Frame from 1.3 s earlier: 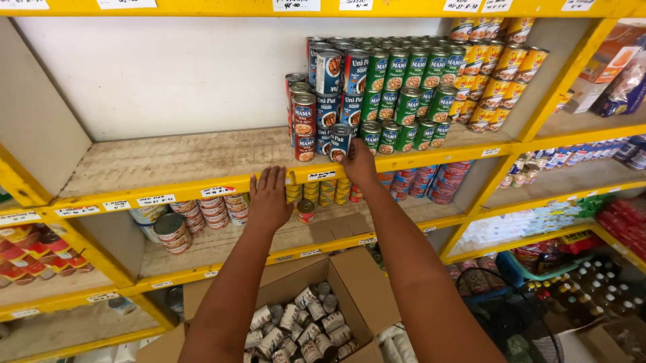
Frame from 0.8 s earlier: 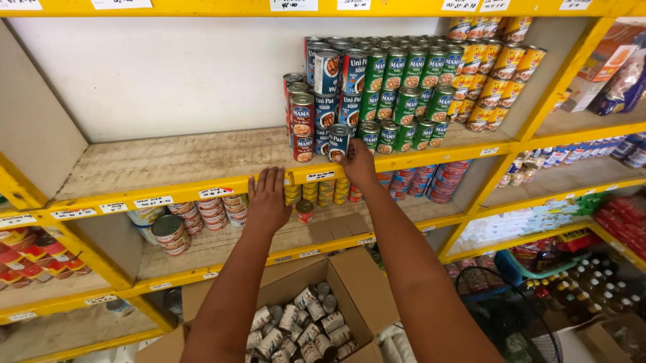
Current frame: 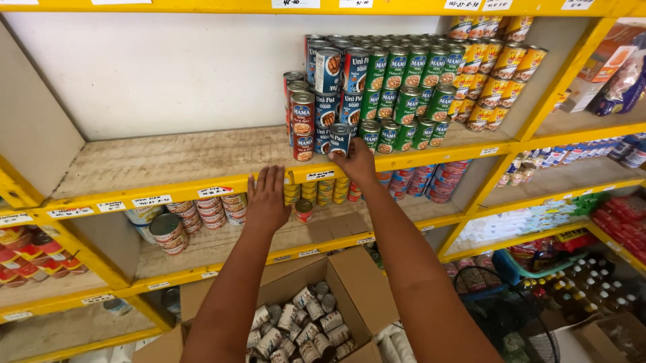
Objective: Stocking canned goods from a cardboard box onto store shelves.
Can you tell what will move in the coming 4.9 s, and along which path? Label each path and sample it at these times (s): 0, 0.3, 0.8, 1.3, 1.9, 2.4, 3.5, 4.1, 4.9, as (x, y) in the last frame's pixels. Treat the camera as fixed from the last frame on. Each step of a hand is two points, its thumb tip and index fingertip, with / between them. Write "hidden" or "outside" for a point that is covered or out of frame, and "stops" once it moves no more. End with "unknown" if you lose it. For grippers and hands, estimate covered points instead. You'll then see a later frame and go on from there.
open cardboard box of cans: (293, 318) (293, 318) (293, 318) (293, 318) (293, 318) (293, 318) (293, 318) (293, 318) (277, 336)
left hand: (290, 206)/(281, 167) (290, 209)/(281, 167) (291, 210)/(281, 167) (294, 211)/(281, 168) (307, 165)/(288, 144) (304, 172)/(305, 160) (238, 212)/(238, 199) (217, 347)/(219, 341) outside
right hand: (331, 155)/(344, 143) (330, 155)/(347, 139) (331, 158)/(349, 139) (331, 160)/(347, 143) (327, 160)/(338, 143) (329, 160)/(341, 143) (337, 158)/(352, 142) (330, 236)/(356, 210) outside/(329, 359)

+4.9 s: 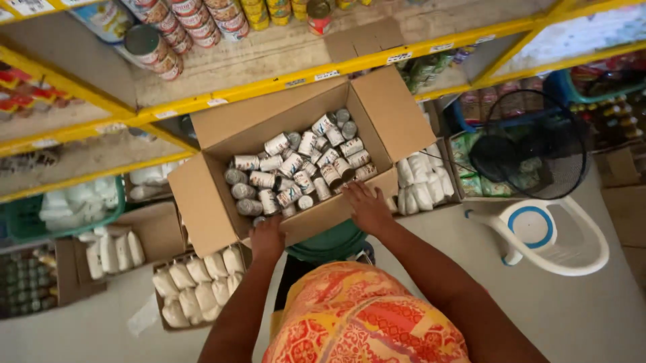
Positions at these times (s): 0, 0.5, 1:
left hand: (284, 232)/(279, 217) (275, 230)/(274, 220) (254, 223)/(266, 214)
right hand: (353, 214)/(344, 186) (346, 202)/(347, 189) (338, 209)/(342, 202)

